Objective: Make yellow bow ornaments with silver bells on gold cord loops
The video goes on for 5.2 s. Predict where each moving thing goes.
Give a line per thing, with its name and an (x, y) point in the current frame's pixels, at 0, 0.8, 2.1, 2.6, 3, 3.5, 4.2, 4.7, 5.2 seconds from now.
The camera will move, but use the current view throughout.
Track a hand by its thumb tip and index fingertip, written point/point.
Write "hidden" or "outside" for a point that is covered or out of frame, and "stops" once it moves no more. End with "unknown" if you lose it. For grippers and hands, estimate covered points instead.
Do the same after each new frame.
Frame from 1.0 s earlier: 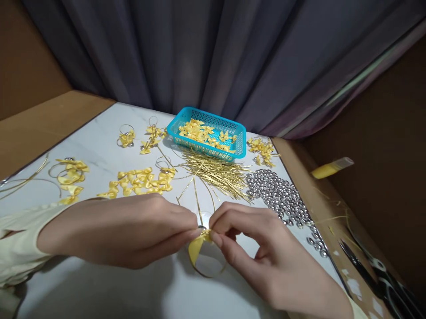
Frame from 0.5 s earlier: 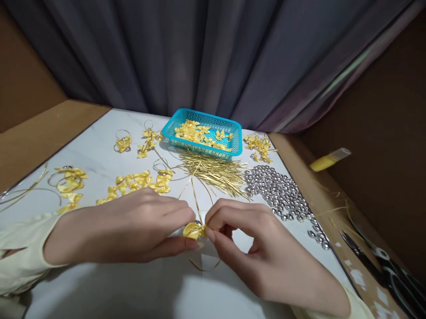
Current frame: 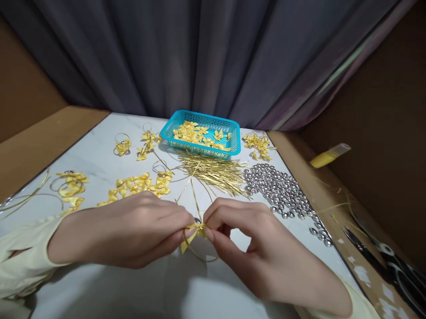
yellow bow ornament with silver bell and gold loop: (196, 230) (195, 225) (193, 215) (197, 222) (197, 217) (196, 219) (197, 216) (201, 217) (201, 212)
left hand: (180, 228)/(174, 242) (192, 217)/(178, 234) (198, 203)/(175, 224) (199, 216)/(177, 230) (200, 219)/(181, 226) (200, 225)/(181, 231) (197, 201)/(193, 204) (198, 219)/(198, 228) (200, 214)/(197, 226)
right hand: (212, 233)/(207, 253) (208, 227)/(210, 245) (196, 231)/(199, 221) (220, 224)/(237, 231) (229, 211)/(241, 213) (209, 230)/(212, 219) (209, 222)/(208, 240) (209, 224)/(214, 240) (209, 228)/(215, 250)

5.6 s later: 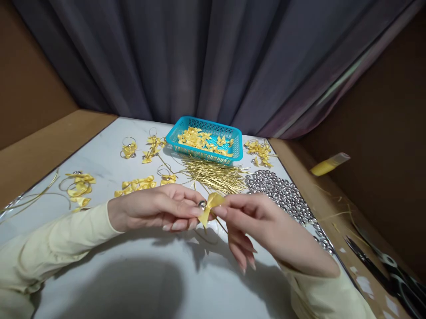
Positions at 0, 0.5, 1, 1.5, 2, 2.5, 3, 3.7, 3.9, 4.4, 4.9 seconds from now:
yellow bow ornament with silver bell and gold loop: (209, 208) (204, 208) (203, 211) (202, 217) (202, 213) (201, 215) (199, 214) (201, 210) (205, 219) (202, 226) (205, 225)
left hand: (206, 212)/(203, 218) (200, 223)/(188, 221) (192, 224)/(189, 228) (189, 226)/(182, 238) (204, 220)/(190, 238) (202, 225)/(188, 242) (201, 221)/(192, 244) (203, 217)/(188, 235) (203, 227)/(188, 242) (201, 230)/(184, 246) (203, 232)/(189, 246)
right hand: (212, 211)/(216, 234) (206, 210)/(209, 226) (203, 217)/(205, 233) (206, 230)/(216, 248) (228, 211)/(221, 204) (220, 219)/(207, 223) (228, 226)/(211, 240) (224, 247)/(201, 230) (230, 218)/(214, 204) (214, 218)/(206, 218) (218, 220)/(214, 212)

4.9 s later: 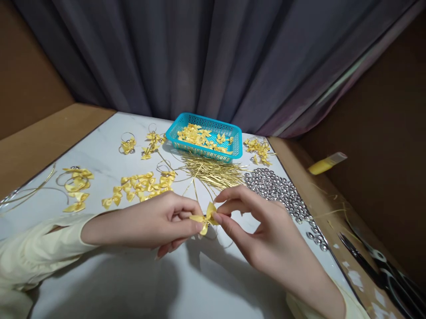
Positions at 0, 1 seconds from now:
left hand: (205, 225)/(192, 239) (209, 203)/(184, 232)

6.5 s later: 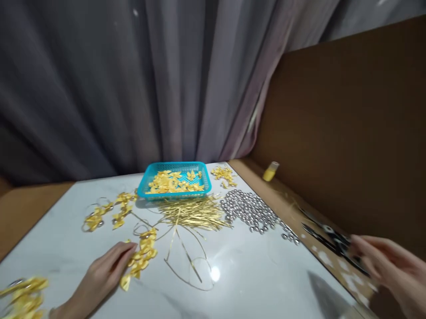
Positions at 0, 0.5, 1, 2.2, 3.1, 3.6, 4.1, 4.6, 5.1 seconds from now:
thin gold cord: (200, 246) (200, 246) (200, 246) (200, 246) (191, 246) (203, 225) (190, 232) (192, 237) (194, 237)
left hand: (129, 257)/(134, 249) (125, 254)/(135, 246) (123, 258)/(139, 245) (136, 259)/(141, 250) (185, 276)/(187, 243) (204, 255)/(208, 259) (197, 259)/(204, 240) (200, 241)/(201, 253) (195, 234)/(194, 259)

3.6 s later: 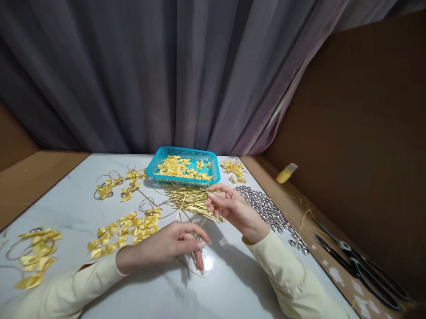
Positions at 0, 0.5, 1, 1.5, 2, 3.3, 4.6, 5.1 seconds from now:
thin gold cord: (210, 211) (195, 215) (197, 220) (200, 220) (199, 228) (201, 222) (198, 225) (198, 222)
left hand: (207, 240)/(209, 245) (200, 242)/(208, 225) (205, 224)/(204, 237) (200, 217)/(197, 242) (203, 228)/(187, 249) (197, 225)/(200, 234) (197, 224)/(197, 232) (193, 223)/(197, 222)
right hand: (210, 195)/(209, 191) (196, 210)/(195, 196) (193, 216)/(193, 204) (211, 205)/(201, 195) (209, 231)/(201, 229) (215, 223)/(206, 233) (202, 231)/(192, 231) (203, 220)/(201, 228)

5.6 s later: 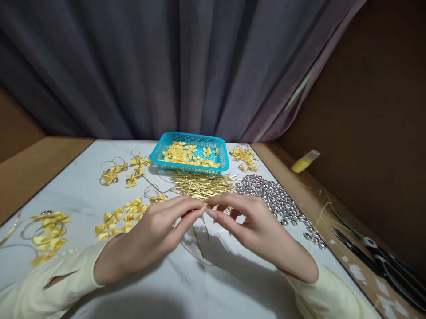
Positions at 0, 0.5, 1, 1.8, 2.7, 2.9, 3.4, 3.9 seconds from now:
thin gold cord: (205, 209) (206, 209) (208, 214) (209, 223) stops
left hand: (198, 211)/(206, 212) (198, 212)/(206, 212) (200, 217)/(208, 221) (205, 222)/(205, 237) (204, 225)/(201, 242) (204, 222)/(201, 242) (203, 221)/(207, 236) (209, 224)/(203, 237)
right hand: (210, 213)/(204, 209) (214, 214)/(206, 212) (217, 210)/(209, 214) (226, 231)/(217, 235) (231, 230)/(216, 234) (229, 229)/(217, 232) (225, 223)/(216, 227) (225, 227)/(215, 230)

